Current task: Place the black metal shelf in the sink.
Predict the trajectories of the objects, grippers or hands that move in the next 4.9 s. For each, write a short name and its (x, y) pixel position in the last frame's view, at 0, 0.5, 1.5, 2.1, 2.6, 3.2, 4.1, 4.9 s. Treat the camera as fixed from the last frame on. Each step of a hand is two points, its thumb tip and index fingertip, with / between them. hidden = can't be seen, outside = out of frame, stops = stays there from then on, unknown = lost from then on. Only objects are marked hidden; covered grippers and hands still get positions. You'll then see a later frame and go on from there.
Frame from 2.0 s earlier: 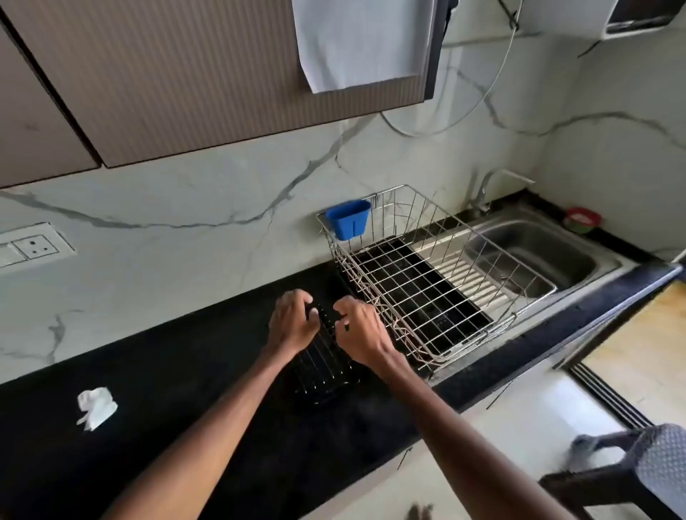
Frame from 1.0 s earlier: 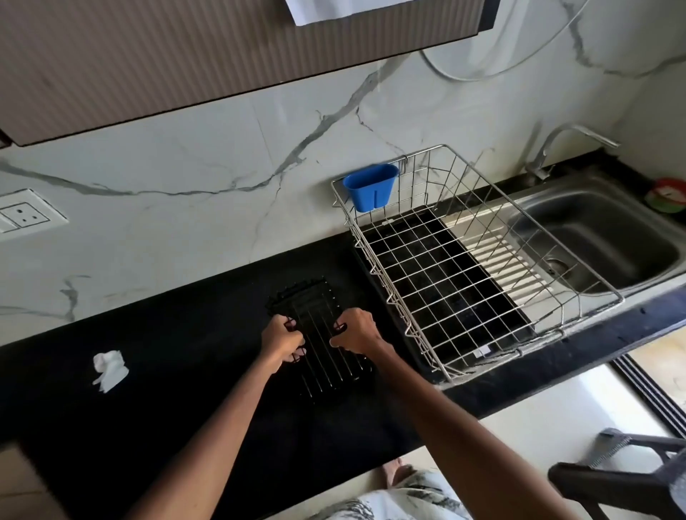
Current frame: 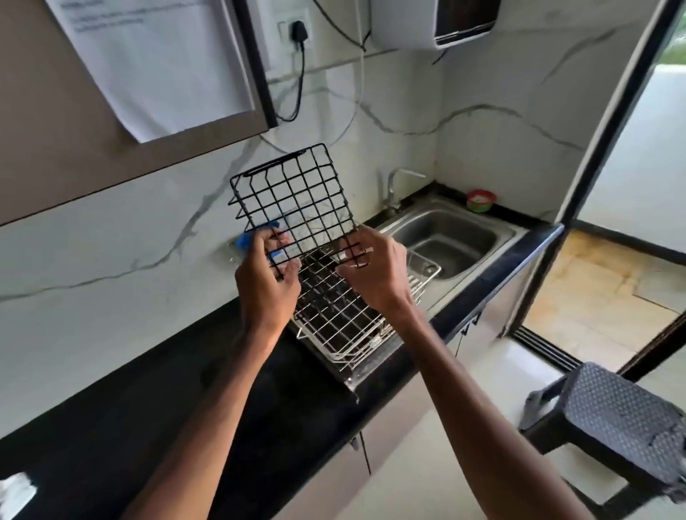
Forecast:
black wire shelf basket: (305, 231) (451, 193) (475, 175) (445, 181) (436, 195) (446, 210) (442, 209) (424, 228)
left hand: (297, 260)/(280, 235) (454, 221)/(440, 199) (473, 193)/(465, 178) (440, 194)/(436, 179) (448, 202)/(434, 191) (442, 209)/(435, 202) (449, 200)/(423, 197) (404, 200)/(394, 199)
right hand: (345, 266)/(347, 244) (493, 228)/(494, 210) (503, 194)/(511, 183) (463, 180)/(468, 175) (449, 185)/(444, 176) (451, 199)/(452, 194) (452, 206)/(447, 199) (434, 226)/(437, 220)

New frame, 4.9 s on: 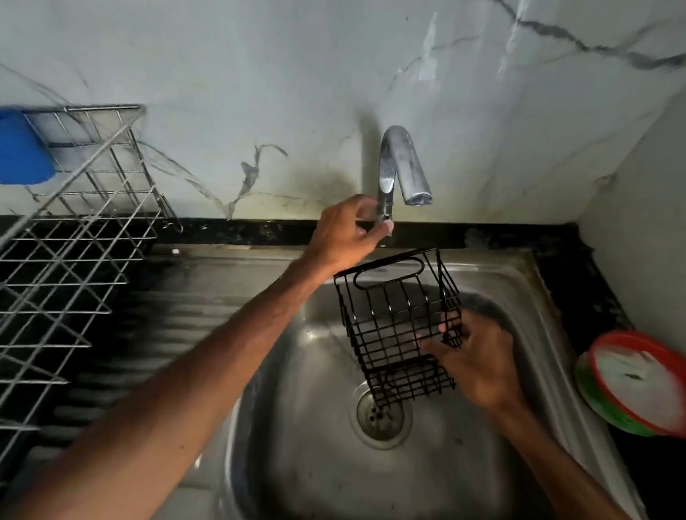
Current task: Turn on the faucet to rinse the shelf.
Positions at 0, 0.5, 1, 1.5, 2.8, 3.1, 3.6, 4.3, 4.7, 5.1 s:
black wire shelf basket: (400, 325) (397, 331) (391, 326) (394, 343) (397, 363) (383, 360) (386, 345) (372, 350) (373, 340) (371, 344)
chrome faucet handle: (377, 222) (375, 239) (375, 250) stops
left hand: (388, 227)/(375, 209) (369, 229)/(378, 230) (366, 235)/(374, 247) (400, 293)/(357, 258) (420, 326)/(398, 281) (402, 294)/(390, 269) (432, 324)/(368, 236) (390, 289)/(362, 234) (412, 319)/(351, 235) (383, 302)/(351, 231)
right hand: (416, 341)/(438, 334) (414, 340)/(433, 330) (409, 334)/(428, 320) (411, 339)/(439, 323) (390, 305)/(385, 282) (377, 305)/(377, 260) (424, 286)/(420, 260) (364, 349)/(377, 288) (422, 324)/(426, 279) (376, 343)/(385, 287)

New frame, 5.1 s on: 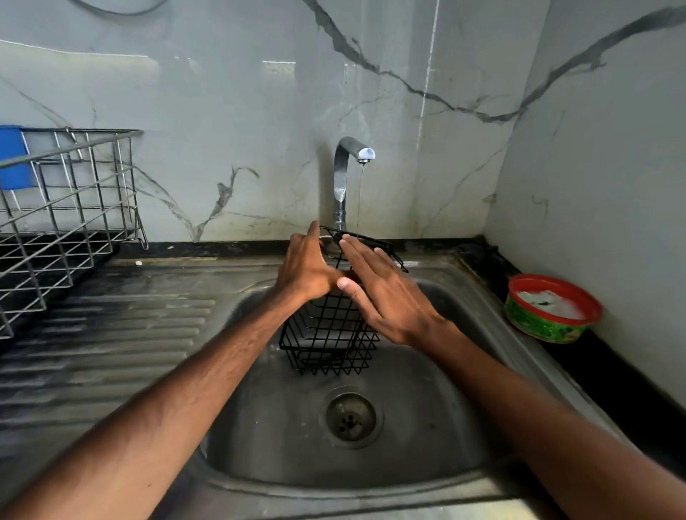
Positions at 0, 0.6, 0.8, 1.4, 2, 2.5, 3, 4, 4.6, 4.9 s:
black wire shelf basket: (338, 308) (336, 309) (336, 307) (336, 313) (343, 320) (356, 318) (360, 321) (353, 322) stops
left hand: (345, 277)/(314, 221) (351, 277)/(327, 234) (363, 283)/(328, 230) (344, 279)/(323, 241) (327, 244)/(326, 274) (313, 258)/(335, 253) (311, 261)/(326, 249) (303, 260)/(318, 251) stops
right hand: (344, 278)/(347, 240) (323, 241)/(323, 228) (346, 227)/(338, 227) (324, 246)/(324, 238) (310, 258)/(344, 240) (335, 245)/(331, 257) (319, 271)/(324, 281) (337, 283)/(342, 274) (358, 227)/(329, 248) (354, 246)/(343, 250)

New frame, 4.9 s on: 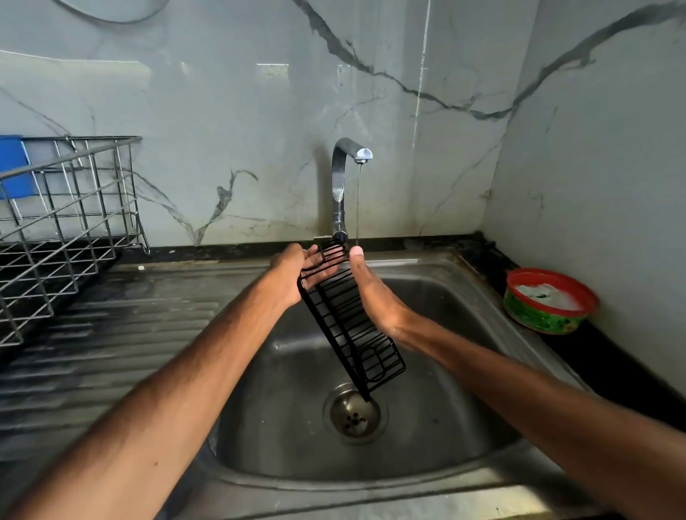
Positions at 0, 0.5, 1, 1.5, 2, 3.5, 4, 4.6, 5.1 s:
black wire shelf basket: (352, 317) (354, 314) (355, 303) (351, 312) (334, 310) (333, 311) (344, 289) (367, 275) (363, 263)
left hand: (301, 258)/(318, 251) (298, 261)/(312, 250) (291, 248)/(306, 241) (309, 247)/(320, 239) (334, 237)/(332, 229) (281, 237)/(291, 238) (285, 228)/(292, 246) (331, 247)/(304, 265) (330, 220)/(312, 249)
right hand: (354, 245)/(343, 250) (361, 229)/(336, 245) (360, 205)/(333, 226) (361, 234)/(353, 261) (369, 239)/(353, 238) (349, 311)/(344, 296) (345, 283)/(358, 274) (365, 269)/(364, 248) (312, 241)/(329, 214)

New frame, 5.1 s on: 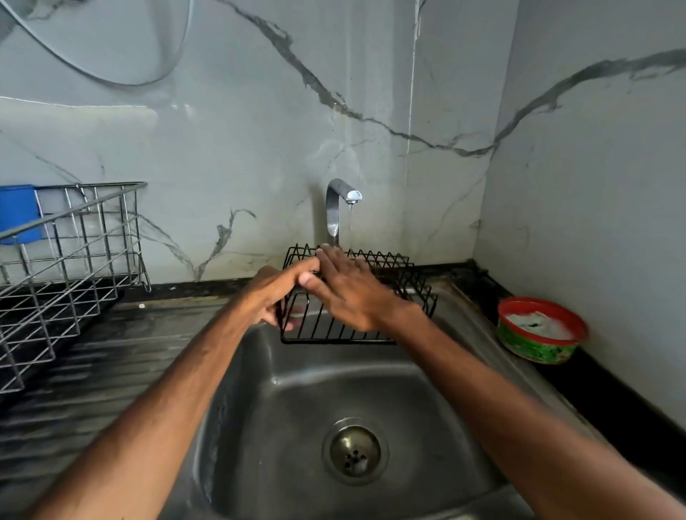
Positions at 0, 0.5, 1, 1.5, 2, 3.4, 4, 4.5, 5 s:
black wire shelf basket: (357, 297) (337, 303) (330, 296) (329, 291) (308, 298) (334, 295) (331, 302) (333, 298) (324, 299)
left hand: (324, 257)/(308, 283) (308, 266)/(279, 273) (310, 261)/(289, 267) (302, 294)/(291, 282) (285, 265)/(264, 261) (308, 276)/(282, 278) (293, 265)/(279, 298) (292, 266)/(274, 289) (284, 266)/(274, 298)
right hand: (307, 279)/(323, 250) (359, 264)/(379, 261) (348, 266)/(359, 250) (377, 262)/(388, 269) (354, 268)/(374, 255) (379, 262)/(394, 272) (278, 286)/(292, 267) (342, 254)/(374, 288) (285, 295)/(320, 262)

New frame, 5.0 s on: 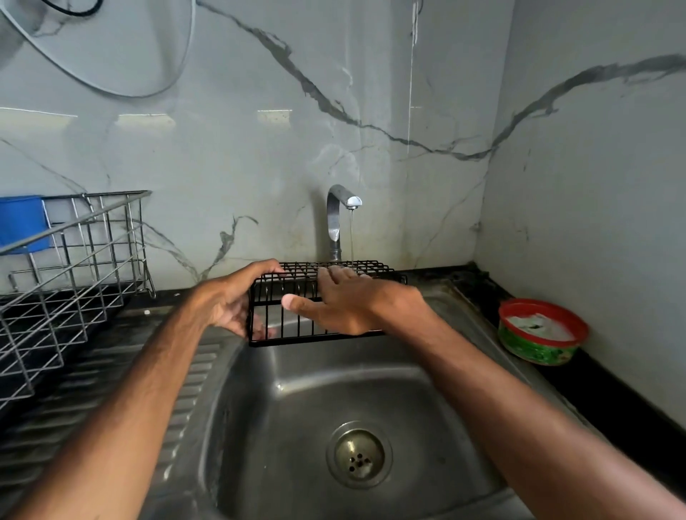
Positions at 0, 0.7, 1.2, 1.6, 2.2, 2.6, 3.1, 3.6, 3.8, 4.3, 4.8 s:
black wire shelf basket: (326, 303) (333, 335) (337, 337) (336, 336) (329, 335) (317, 323) (319, 325) (319, 321) (320, 315) (315, 310) (311, 308)
left hand: (286, 271)/(276, 303) (312, 308)/(288, 303) (314, 315)/(300, 274) (322, 314)/(314, 255) (326, 308)/(319, 248) (309, 297)/(304, 240) (316, 304)/(309, 243) (308, 297)/(300, 241) (307, 292)/(300, 236) (295, 288)/(287, 235) (291, 286)/(282, 232)
right hand: (287, 300)/(321, 267) (346, 298)/(358, 298) (335, 314)/(342, 273) (347, 309)/(353, 305) (340, 249)/(340, 272) (365, 261)/(345, 278) (364, 235)/(340, 246) (363, 232)/(344, 247) (367, 242)/(344, 253) (368, 243)/(344, 262) (371, 268)/(363, 273)

